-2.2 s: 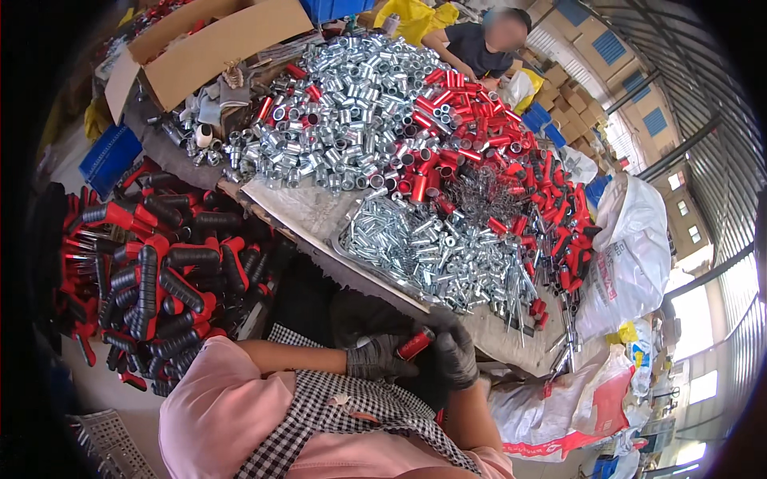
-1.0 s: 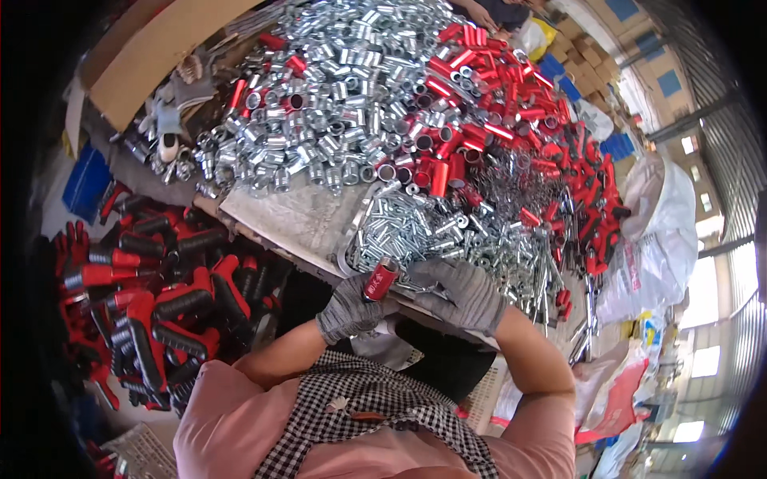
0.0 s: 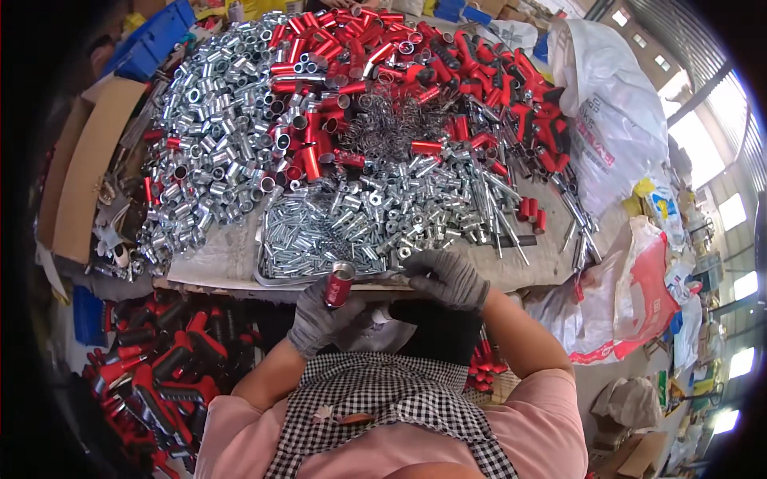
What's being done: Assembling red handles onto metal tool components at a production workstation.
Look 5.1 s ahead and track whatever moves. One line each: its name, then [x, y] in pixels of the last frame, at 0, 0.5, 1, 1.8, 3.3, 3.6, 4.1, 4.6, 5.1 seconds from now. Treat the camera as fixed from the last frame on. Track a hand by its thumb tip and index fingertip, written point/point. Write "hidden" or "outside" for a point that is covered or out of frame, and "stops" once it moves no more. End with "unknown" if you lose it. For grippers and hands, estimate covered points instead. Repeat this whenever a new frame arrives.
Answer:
metal barrel with red sleeve: [338, 287] [351, 289] [332, 271] [323, 277] [358, 300] [330, 279] [351, 278] [358, 294] [376, 348]
red and black pistol-grip handle: hidden hidden hidden hidden hidden hidden [514, 119] [494, 266] [430, 347]
metal rod with coil spring: [389, 280] [388, 285] [386, 289] [373, 279] [391, 294] [386, 282] [380, 267] [392, 283] hidden
left hand: [359, 303]/[346, 296] [376, 309]/[361, 299] [357, 292]/[341, 267] [341, 295]/[330, 276] [370, 317]/[361, 293] [348, 292]/[334, 276] [370, 296]/[362, 272] [363, 306]/[356, 284] [368, 367]/[367, 348]
right hand: [412, 286]/[405, 269] [411, 313]/[402, 293] [409, 305]/[404, 291] [396, 277]/[394, 271] [395, 312]/[379, 266] [495, 146]/[514, 121] [505, 122]/[511, 119] [490, 290]/[472, 262] [427, 359]/[406, 346]

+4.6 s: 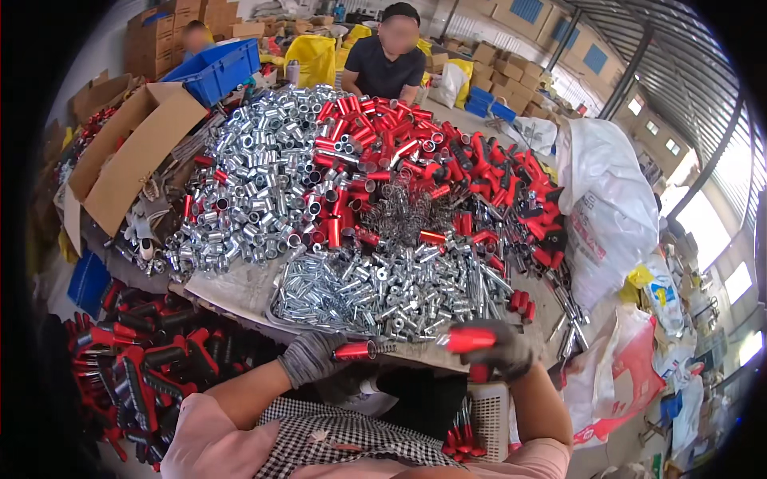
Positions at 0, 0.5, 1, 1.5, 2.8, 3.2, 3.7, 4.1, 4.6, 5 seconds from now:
metal barrel with red sleeve: [352, 351] [359, 400] [350, 410] [344, 347] [348, 380] [341, 387] [331, 395] [326, 350] [293, 369] [298, 389]
red and black pistol-grip handle: [475, 341] [407, 404] [393, 411] [395, 367] [389, 397] [384, 400] [367, 409] [361, 387] [323, 399] [294, 408]
left hand: [354, 362]/[353, 342] [348, 415]/[351, 400] [337, 433]/[340, 421] [323, 351]/[322, 338] [333, 389]/[329, 372] [330, 383]/[319, 373] [321, 394]/[314, 382] [279, 291]/[265, 270] [255, 307]/[263, 325] [308, 362]/[306, 364]
right hand: [468, 361]/[456, 337] [403, 415]/[386, 399] [393, 420]/[366, 410] [387, 393]/[389, 353] [386, 405]/[374, 391] [371, 414]/[365, 398] [368, 416]/[350, 391] [340, 401]/[351, 359] [321, 398]/[314, 371] [303, 416]/[291, 385]

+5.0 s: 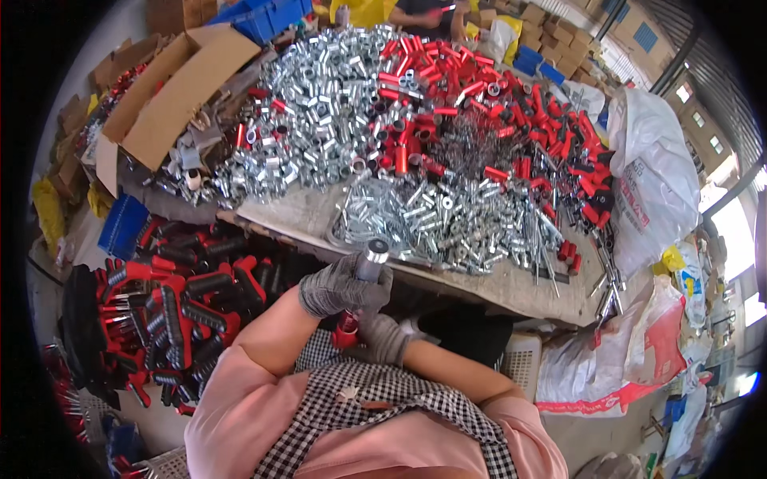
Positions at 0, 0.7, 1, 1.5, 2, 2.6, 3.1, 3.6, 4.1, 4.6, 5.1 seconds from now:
red and black pistol-grip handle: [345, 339] [323, 332] [324, 335] [324, 335] [321, 347] [329, 337] [344, 334] [350, 346] [349, 345] hidden hidden
thin steel pin: hidden hidden hidden hidden hidden hidden [515, 255] [461, 270] hidden hidden hidden
left hand: [372, 285]/[369, 287] [372, 300]/[383, 305] [376, 304]/[382, 302] [377, 299]/[381, 296] [383, 304]/[387, 293] [382, 303]/[381, 299] [391, 299]/[389, 296] [410, 314]/[409, 305] [405, 320]/[410, 303] [421, 311]/[422, 294] [426, 330]/[431, 309]
right hand: [348, 351]/[339, 317] [455, 255]/[453, 237] [421, 244]/[420, 227] [409, 234]/[419, 223] [403, 244]/[420, 233] [403, 253]/[417, 239] [513, 256]/[513, 243] [467, 270]/[462, 261] [447, 278]/[446, 243] [517, 189]/[525, 195] [469, 291]/[474, 269]

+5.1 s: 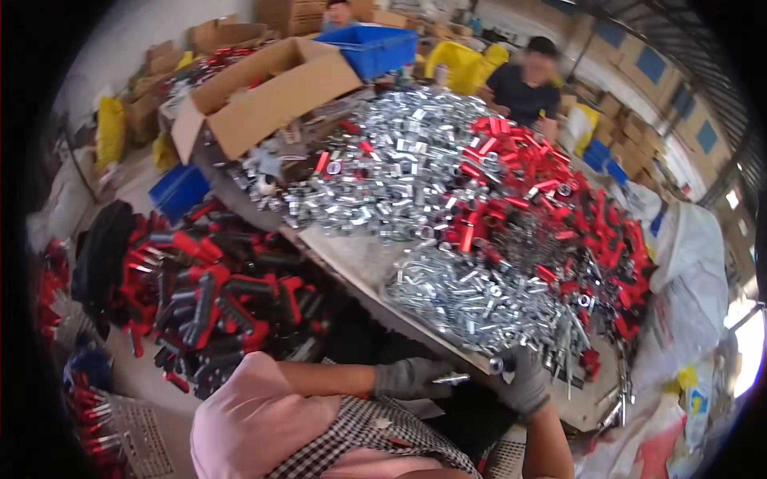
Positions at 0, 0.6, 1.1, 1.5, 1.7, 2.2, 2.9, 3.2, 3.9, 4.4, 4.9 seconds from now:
silver metal nozzle tube: [499, 364] [438, 392] [440, 391] [436, 396] [436, 401] [432, 390] [441, 399] [447, 404] [456, 403] [465, 396] [456, 394]
left hand: [445, 395]/[455, 378] [429, 413]/[433, 395] [417, 407]/[426, 396] [422, 413]/[428, 399] [420, 415]/[429, 401] [417, 407]/[426, 394] [435, 420]/[436, 403] [443, 427]/[442, 410] [442, 417]/[442, 402] [454, 414]/[453, 402] [428, 408]/[435, 402]
right hand: [495, 371]/[506, 352] [444, 408]/[444, 371] [438, 405]/[451, 366] [441, 407]/[448, 376] [453, 400]/[464, 373] [437, 405]/[447, 391] [443, 410]/[452, 397] [444, 414]/[452, 400] [454, 403]/[460, 397] stops

